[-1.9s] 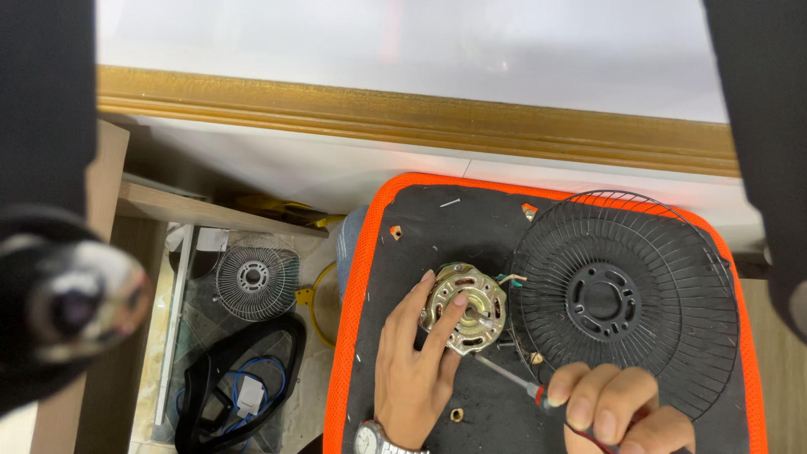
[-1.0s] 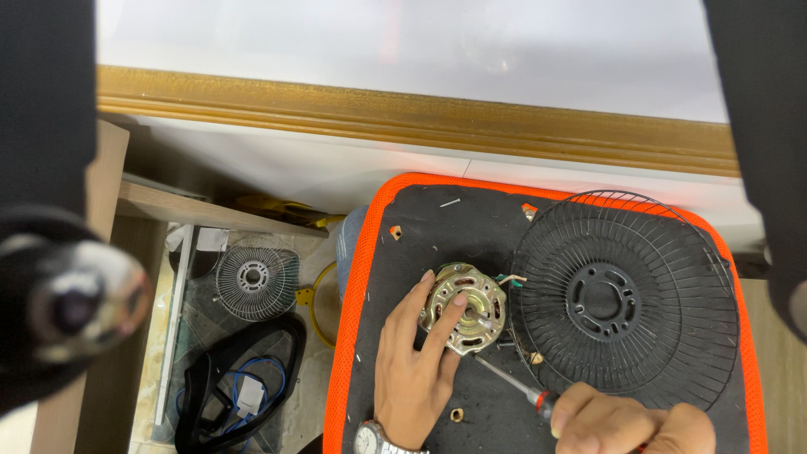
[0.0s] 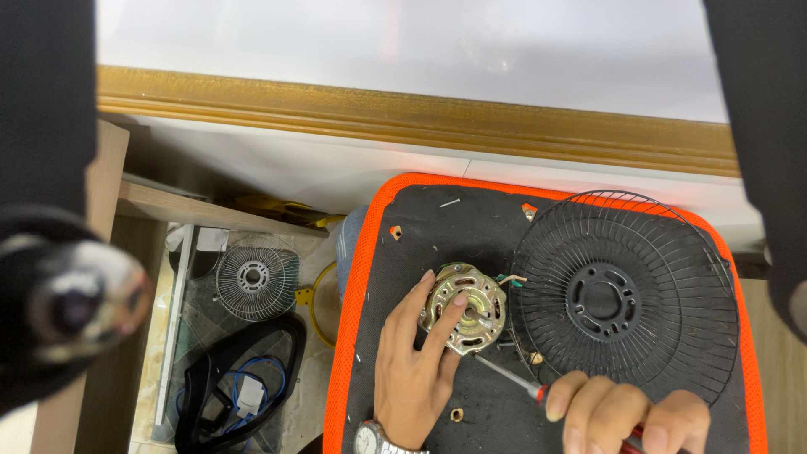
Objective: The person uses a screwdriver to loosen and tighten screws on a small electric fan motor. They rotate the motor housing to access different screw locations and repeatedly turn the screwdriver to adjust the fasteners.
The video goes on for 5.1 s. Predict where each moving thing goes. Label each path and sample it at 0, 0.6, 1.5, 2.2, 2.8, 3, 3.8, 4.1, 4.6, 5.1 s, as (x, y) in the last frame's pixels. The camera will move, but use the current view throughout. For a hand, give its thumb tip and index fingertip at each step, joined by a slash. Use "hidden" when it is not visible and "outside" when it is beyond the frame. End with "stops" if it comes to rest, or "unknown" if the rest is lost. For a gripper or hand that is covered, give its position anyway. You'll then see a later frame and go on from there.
right hand: (672, 449)/(653, 443) (691, 446)/(665, 440) outside (650, 451)/outside outside/(646, 453) (677, 436)/(659, 432) (662, 451)/(653, 437) (657, 451)/(641, 443) (649, 452)/outside outside

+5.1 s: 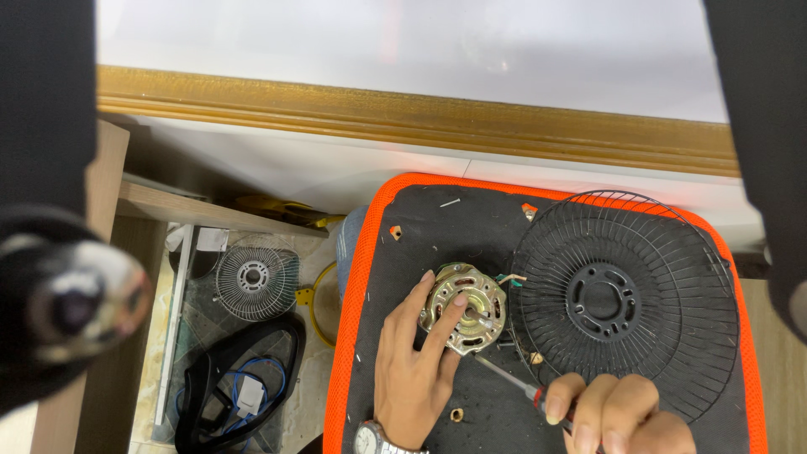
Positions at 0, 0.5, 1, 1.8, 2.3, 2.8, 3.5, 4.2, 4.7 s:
red and black screwdriver: (561, 411) (561, 407) (559, 412) (566, 407) (570, 405) (558, 424) (572, 404) stops
right hand: outside outside outside (676, 450)/(659, 451) (666, 452)/(659, 435) (667, 449)/(645, 448) (655, 410)/(599, 372) (638, 410)/(615, 368) (723, 413)/(621, 382)

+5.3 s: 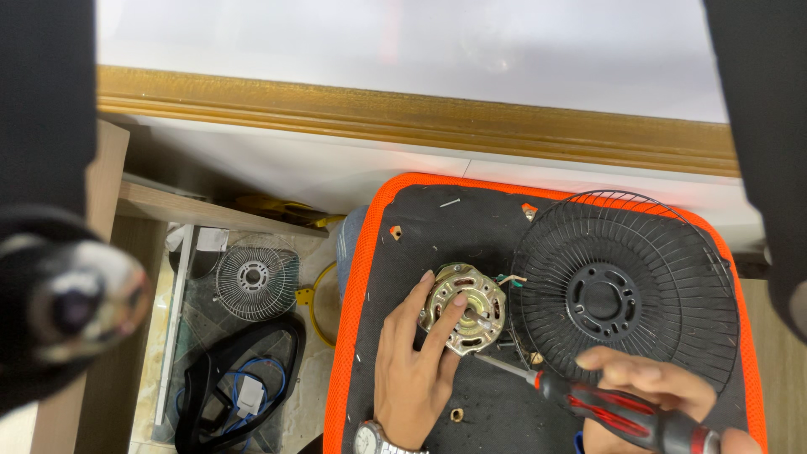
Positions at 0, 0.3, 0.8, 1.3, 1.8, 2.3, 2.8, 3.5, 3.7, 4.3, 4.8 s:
red and black screwdriver: (575, 396) (578, 393) (572, 398) (568, 406) (577, 388) (566, 405) (670, 397) (704, 412) (735, 400) (564, 308) (571, 309)
black wire fan guard: (603, 301) (603, 301) (603, 301) (603, 301) (603, 301) (603, 301) (603, 301) (603, 301) (603, 301) (603, 298) (624, 298)
left hand: (452, 354)/(460, 295) (452, 355)/(461, 295) (454, 353)/(460, 294) (455, 354)/(461, 295) (453, 353)/(461, 294) (455, 352)/(462, 294) (460, 351)/(460, 294) (462, 353)/(461, 294) (461, 353)/(461, 294) (462, 351)/(460, 294) (472, 354)/(461, 292)
right hand: (731, 446)/(652, 390) (698, 436)/(643, 394) (703, 441)/(628, 393) (675, 448)/(629, 405) (659, 415)/(636, 369) (620, 434)/(609, 395) (701, 389)/(770, 381) (747, 450)/(766, 412) (765, 449)/(789, 403) (523, 328)/(542, 274) (537, 352)/(530, 278)

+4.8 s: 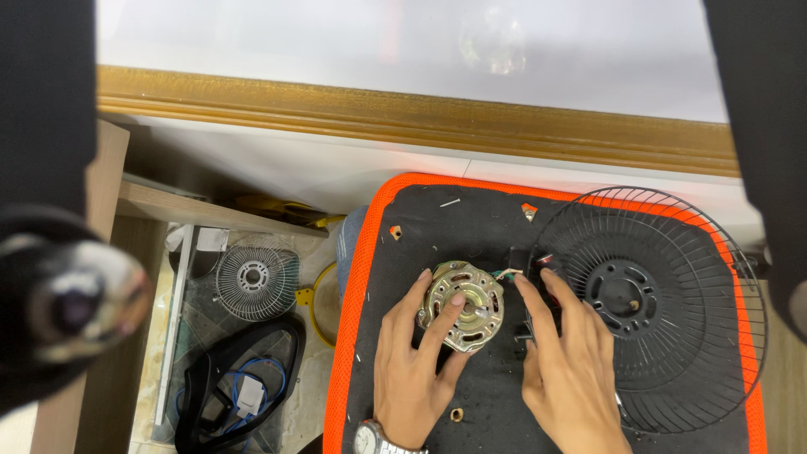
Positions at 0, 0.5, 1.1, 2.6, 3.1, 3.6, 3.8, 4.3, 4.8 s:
brass-coloured fan motor: (464, 306) (460, 304) (460, 305) (464, 296) (472, 299) (468, 298) (467, 319) (465, 316) (472, 346)
long silver screw: hidden hidden (500, 329) (506, 349) (528, 333) (530, 352) (526, 359) (520, 336) (516, 345)
left hand: (469, 354)/(459, 292) (465, 348)/(448, 294) (460, 344)/(448, 294) (455, 344)/(447, 285) (489, 346)/(422, 277) (480, 342)/(420, 274) (458, 340)/(420, 284) (475, 353)/(413, 279) (502, 380)/(458, 306)
right hand: (534, 353)/(527, 278) (505, 331)/(513, 281) (505, 337)/(508, 318) (507, 345)/(516, 339) (530, 334)/(539, 320) (527, 346)/(538, 339) (525, 351)/(536, 344) (518, 336)/(526, 329) (515, 342)/(524, 334)

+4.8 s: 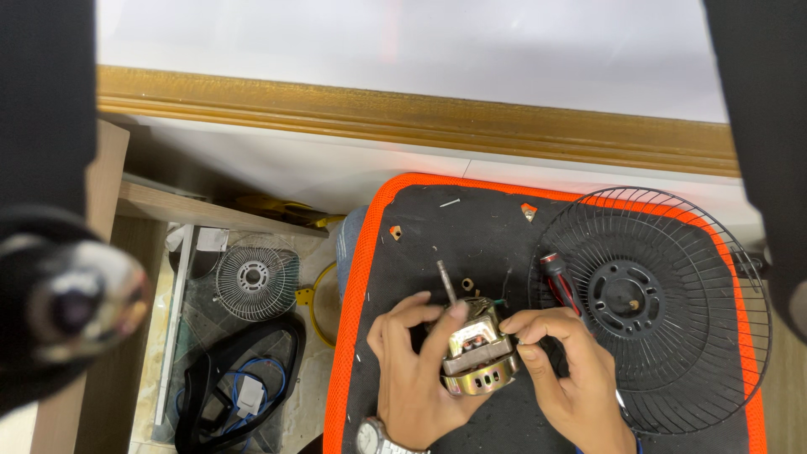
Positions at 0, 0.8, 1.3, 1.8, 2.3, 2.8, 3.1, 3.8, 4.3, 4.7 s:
brass-coloured fan motor: (475, 347) (483, 345) (481, 344) (477, 343) (476, 344) (474, 343) (465, 341) (477, 348) (471, 329) (462, 319)
long silver screw: (520, 346) (525, 347) (520, 352) (510, 367) (508, 365) (507, 360) (494, 356) hidden hidden (523, 212)
left hand: (506, 381)/(461, 307) (503, 375)/(501, 324) (504, 358)/(501, 323) (503, 361)/(504, 329) (504, 362)/(505, 328) (505, 366)/(500, 323) (504, 367)/(487, 317) (512, 386)/(491, 324) (490, 370)/(486, 332) (479, 357)/(468, 353)
right hand: (518, 342)/(527, 335) (528, 340)/(533, 330) (525, 343)/(534, 334) (521, 374)/(525, 360) (518, 374)/(526, 361) (515, 364)/(526, 350) (501, 358)/(510, 344) (506, 360)/(516, 337) (491, 362)/(512, 331) (482, 358)/(509, 335)

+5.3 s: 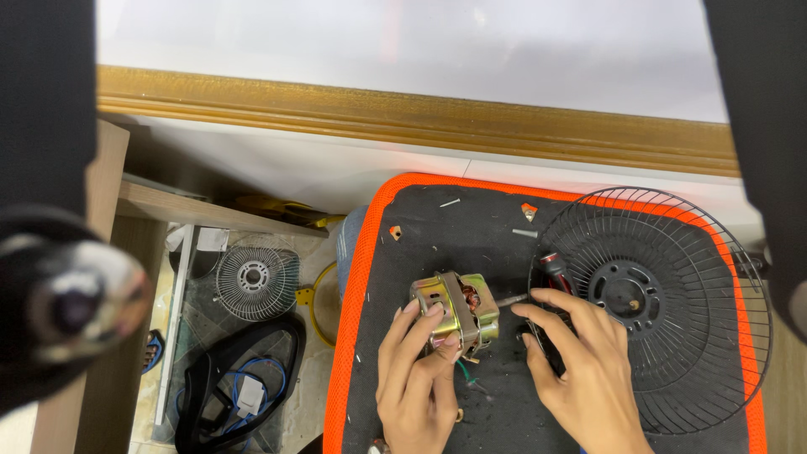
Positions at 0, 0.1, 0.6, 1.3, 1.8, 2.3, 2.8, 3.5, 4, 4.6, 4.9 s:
long silver screw: hidden hidden (510, 321) (513, 328) (506, 327) (514, 333) (509, 345) (502, 362) (496, 332) (487, 338) (483, 339)
right hand: (527, 342)/(522, 311) (525, 340)/(525, 313) (535, 335)/(541, 315) (514, 339)/(518, 317) (509, 331)/(520, 316) (520, 338)/(528, 329) (514, 338)/(512, 329) (510, 347)/(518, 332) (506, 336)/(515, 323) (501, 339)/(510, 327) (498, 341)/(505, 330)

